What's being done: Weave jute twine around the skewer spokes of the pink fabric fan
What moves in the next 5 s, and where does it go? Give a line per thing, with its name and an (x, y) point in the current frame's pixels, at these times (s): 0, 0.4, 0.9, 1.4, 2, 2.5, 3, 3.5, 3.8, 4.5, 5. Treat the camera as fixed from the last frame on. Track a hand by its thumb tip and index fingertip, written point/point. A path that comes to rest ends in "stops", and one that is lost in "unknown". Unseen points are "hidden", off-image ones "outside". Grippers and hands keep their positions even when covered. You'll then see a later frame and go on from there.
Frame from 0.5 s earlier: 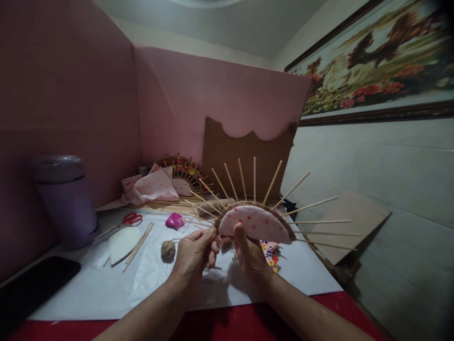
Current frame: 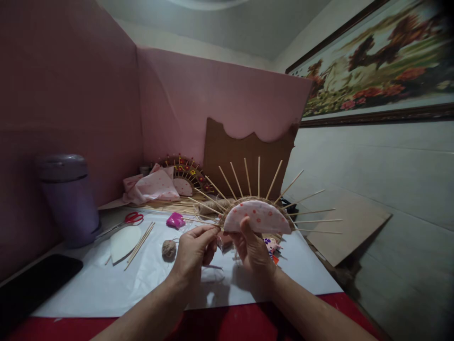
pink fabric fan with skewer spokes: (255, 216) (255, 224) (243, 265) (231, 276) (212, 279) (215, 279) (218, 278) stops
small jute twine ball with loose strand: (169, 250) (169, 250) hidden hidden hidden hidden hidden (178, 236) (178, 235) (182, 239) (181, 247)
left hand: (220, 228)/(220, 233) (218, 228)/(217, 234) (215, 225)/(223, 224) (211, 221)/(219, 223) (203, 211)/(214, 222) (205, 211)/(215, 221) (197, 214)/(213, 225) (193, 183)/(205, 207) (204, 183)/(208, 200) (207, 183)/(214, 176) (196, 191)/(193, 194)
right hand: (245, 219)/(236, 218) (234, 226)/(230, 228) (232, 238)/(223, 223) (237, 234)/(230, 215) (223, 246)/(223, 221) (225, 243)/(226, 224) (224, 237)/(226, 230) (226, 240)/(229, 230) (225, 247)/(227, 233) (222, 244)/(225, 235) (224, 242)/(226, 234)

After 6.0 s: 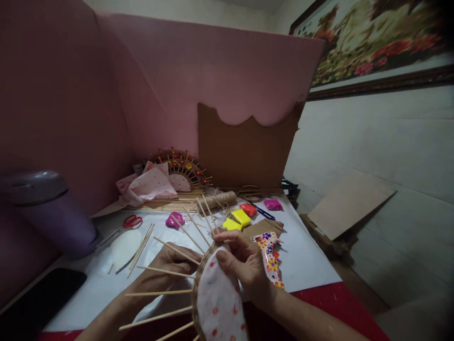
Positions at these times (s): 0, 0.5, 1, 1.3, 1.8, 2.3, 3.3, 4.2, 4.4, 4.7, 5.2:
pink fabric fan with skewer spokes: (217, 297) (220, 300) (221, 303) (220, 304) (220, 301) (218, 301) (224, 298) (224, 305) stops
small jute twine ball with loose strand: (174, 269) (174, 269) (174, 268) (173, 266) (172, 268) (171, 268) (182, 270) (184, 266) (185, 265) (172, 260) (173, 251)
left hand: (201, 272)/(209, 266) (190, 247)/(190, 247) (178, 235)/(180, 234) (173, 227)/(175, 229) (174, 217)/(172, 220) (173, 212)/(168, 221) (201, 318)/outside (195, 285)/(198, 303) (168, 230)/(170, 229) (162, 210)/(168, 204) (181, 243)/(185, 245)
right hand: (221, 254)/(218, 242) (225, 255)/(224, 244) (225, 258)/(223, 246) (225, 257)/(223, 246) (225, 256)/(224, 245) (222, 257)/(222, 247) (221, 249)/(221, 240) (228, 254)/(217, 254) stops

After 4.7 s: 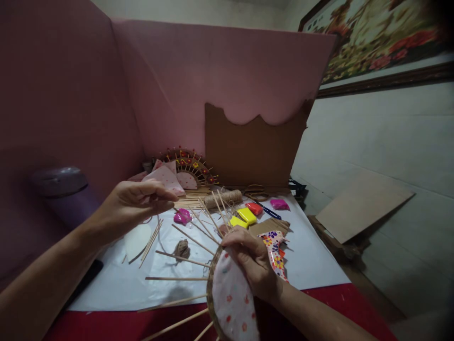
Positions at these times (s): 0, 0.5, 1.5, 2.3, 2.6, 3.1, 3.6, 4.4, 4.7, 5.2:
pink fabric fan with skewer spokes: (231, 296) (230, 296) (230, 291) (229, 284) (227, 285) stops
small jute twine ball with loose strand: (182, 250) (182, 244) hidden (182, 243) (182, 243) hidden hidden (182, 247) (172, 249) (178, 242)
left hand: (173, 204)/(178, 199) (190, 236)/(193, 239) (215, 262)/(216, 250) (218, 254)/(223, 243) (216, 250)/(219, 248) (213, 246)/(215, 251) (215, 250)/(209, 258) (194, 244)/(194, 245) (187, 231)/(184, 235) (172, 234)/(171, 239)
right hand: (235, 249)/(224, 248) (235, 249)/(224, 248) (234, 244)/(232, 241) (234, 232)/(237, 230) (234, 232)/(233, 233) (227, 234)/(225, 238) (221, 247)/(222, 249) (224, 241)/(224, 243) (224, 239)/(222, 240) (225, 238)/(225, 235)

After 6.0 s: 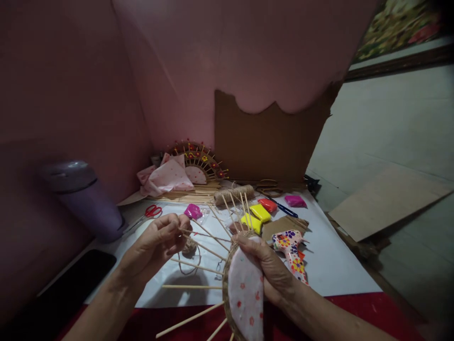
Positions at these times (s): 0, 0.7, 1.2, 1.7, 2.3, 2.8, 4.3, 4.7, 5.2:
pink fabric fan with skewer spokes: (243, 289) (244, 290) (244, 293) (233, 293) (234, 287) (240, 284) (243, 284) (242, 284) (248, 274)
left hand: (180, 224)/(172, 236) (196, 226)/(192, 235) (229, 262)/(234, 256) (224, 257)/(225, 254) (223, 260)/(221, 255) (223, 264)/(225, 257) (203, 248)/(194, 256) (184, 219)/(177, 232) (178, 240)/(173, 249)
right hand: (240, 239)/(239, 235) (241, 239)/(241, 238) (241, 239)/(239, 236) (242, 244)/(238, 249) (238, 250)/(236, 250) (239, 247)/(237, 247) (242, 242)/(241, 245) (242, 242)/(239, 245) (248, 236)/(247, 237)

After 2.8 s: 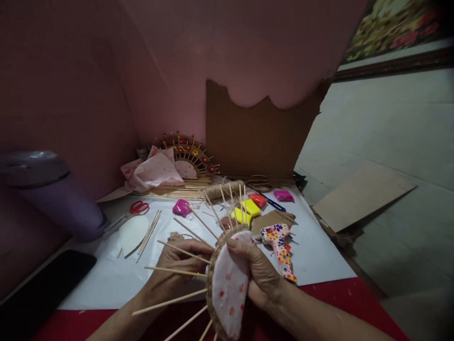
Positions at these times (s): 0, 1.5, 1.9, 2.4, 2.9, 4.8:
pink fabric fan with skewer spokes: (228, 280) (232, 280) (231, 280) (237, 269) (238, 270) (242, 264)
left hand: (212, 261)/(214, 254) (191, 246)/(182, 254) (170, 216)/(162, 229) (164, 238)/(159, 247) (156, 250)/(144, 260) unknown
right hand: (229, 243)/(227, 243) (232, 238)/(230, 241) (231, 238)/(228, 240) (238, 231)/(236, 233) (238, 231)/(237, 233) (245, 225)/(240, 227)

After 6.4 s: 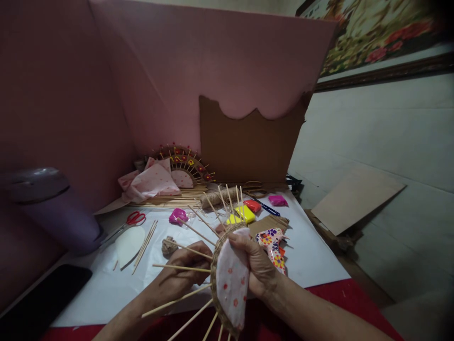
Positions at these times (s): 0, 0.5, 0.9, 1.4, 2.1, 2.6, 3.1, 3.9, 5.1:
pink fabric fan with skewer spokes: (231, 278) (232, 277) (231, 277) (234, 272) (237, 263) (237, 260) (241, 256) (242, 251) (247, 250)
small jute twine ball with loose strand: (169, 246) (169, 246) (169, 246) (168, 247) (169, 244) (170, 241) (170, 247) (171, 249) (169, 262)
left hand: (214, 266)/(210, 272) (211, 275)/(211, 272) (219, 271)/(211, 269) (214, 267)/(211, 271) (179, 238)/(174, 251) (179, 258)/(178, 265) (181, 273)/(187, 267) (196, 293)/(201, 296) (214, 276)/(208, 295)
right hand: (230, 237)/(228, 239) (231, 237)/(223, 233) (231, 235)/(222, 236) (233, 232)/(230, 235) (237, 227)/(231, 228) (238, 225)/(235, 226) (243, 220)/(244, 221) (244, 218)/(243, 219) (248, 214)/(245, 217)

